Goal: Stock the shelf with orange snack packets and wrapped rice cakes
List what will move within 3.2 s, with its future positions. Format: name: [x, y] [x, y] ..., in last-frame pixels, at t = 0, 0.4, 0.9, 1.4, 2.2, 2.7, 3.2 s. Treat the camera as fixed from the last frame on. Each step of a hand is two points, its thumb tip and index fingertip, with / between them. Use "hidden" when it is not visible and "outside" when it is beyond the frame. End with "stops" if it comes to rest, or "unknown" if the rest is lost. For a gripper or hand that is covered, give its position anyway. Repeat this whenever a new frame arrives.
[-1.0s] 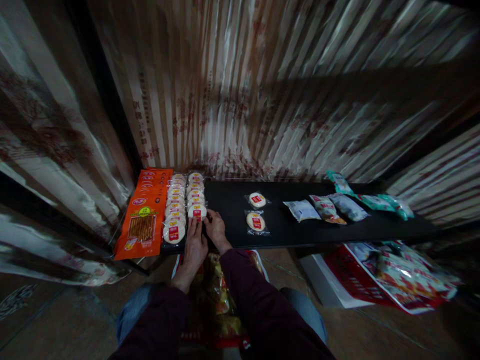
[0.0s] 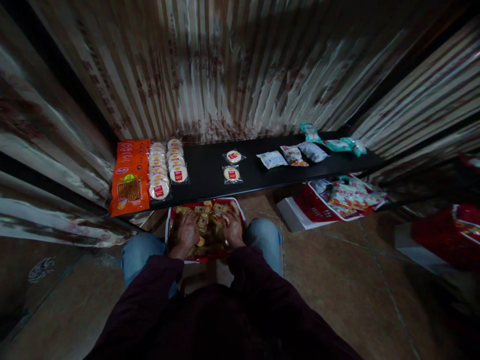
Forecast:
left hand: [195, 225]/[199, 217] [188, 235]/[184, 224] [181, 229]/[176, 221] [185, 228]/[179, 222] [188, 229]/[186, 217] [183, 229]/[179, 224] [190, 244]/[182, 234]
right hand: [224, 220]/[221, 213] [235, 231]/[237, 222] unknown

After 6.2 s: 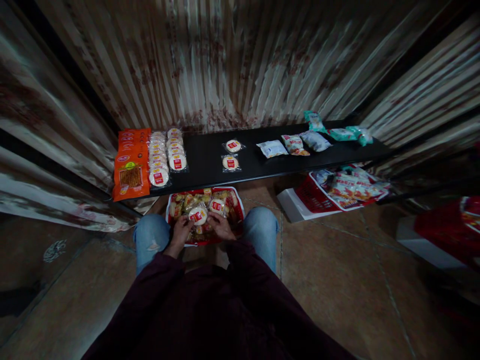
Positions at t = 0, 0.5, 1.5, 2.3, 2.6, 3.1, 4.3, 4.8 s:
wrapped round white rice cake with red label: [197, 215] [201, 216] [202, 215] [201, 215] [198, 213] [196, 213] [206, 211] [205, 212]
left hand: [195, 218]/[191, 218] [199, 222]/[199, 224] [199, 220]/[197, 219] [201, 216]/[202, 215] [199, 215]/[199, 216] [189, 214]/[198, 212] stops

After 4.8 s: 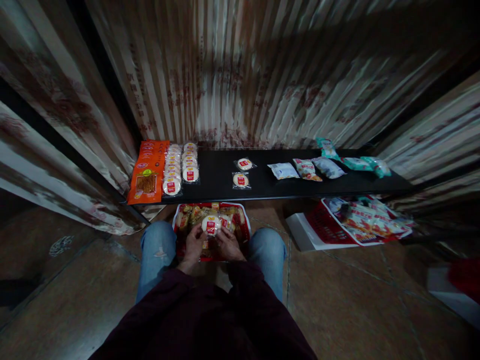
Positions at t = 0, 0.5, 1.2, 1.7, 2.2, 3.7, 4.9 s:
wrapped round white rice cake with red label: [211, 226] [206, 214] [199, 199] [195, 188] [196, 180] [191, 178] [191, 179]
left hand: [207, 232]/[204, 225] [199, 218]/[198, 214] [191, 204]/[191, 201] [189, 196]/[187, 188] [194, 199]/[195, 186] [194, 197]/[198, 187] [211, 239]/[215, 225]
right hand: [218, 231]/[216, 227] [212, 217]/[212, 214] [205, 202]/[204, 199] [201, 190]/[200, 187] [202, 183]/[201, 181] [202, 184]/[203, 178] [228, 226]/[230, 219]

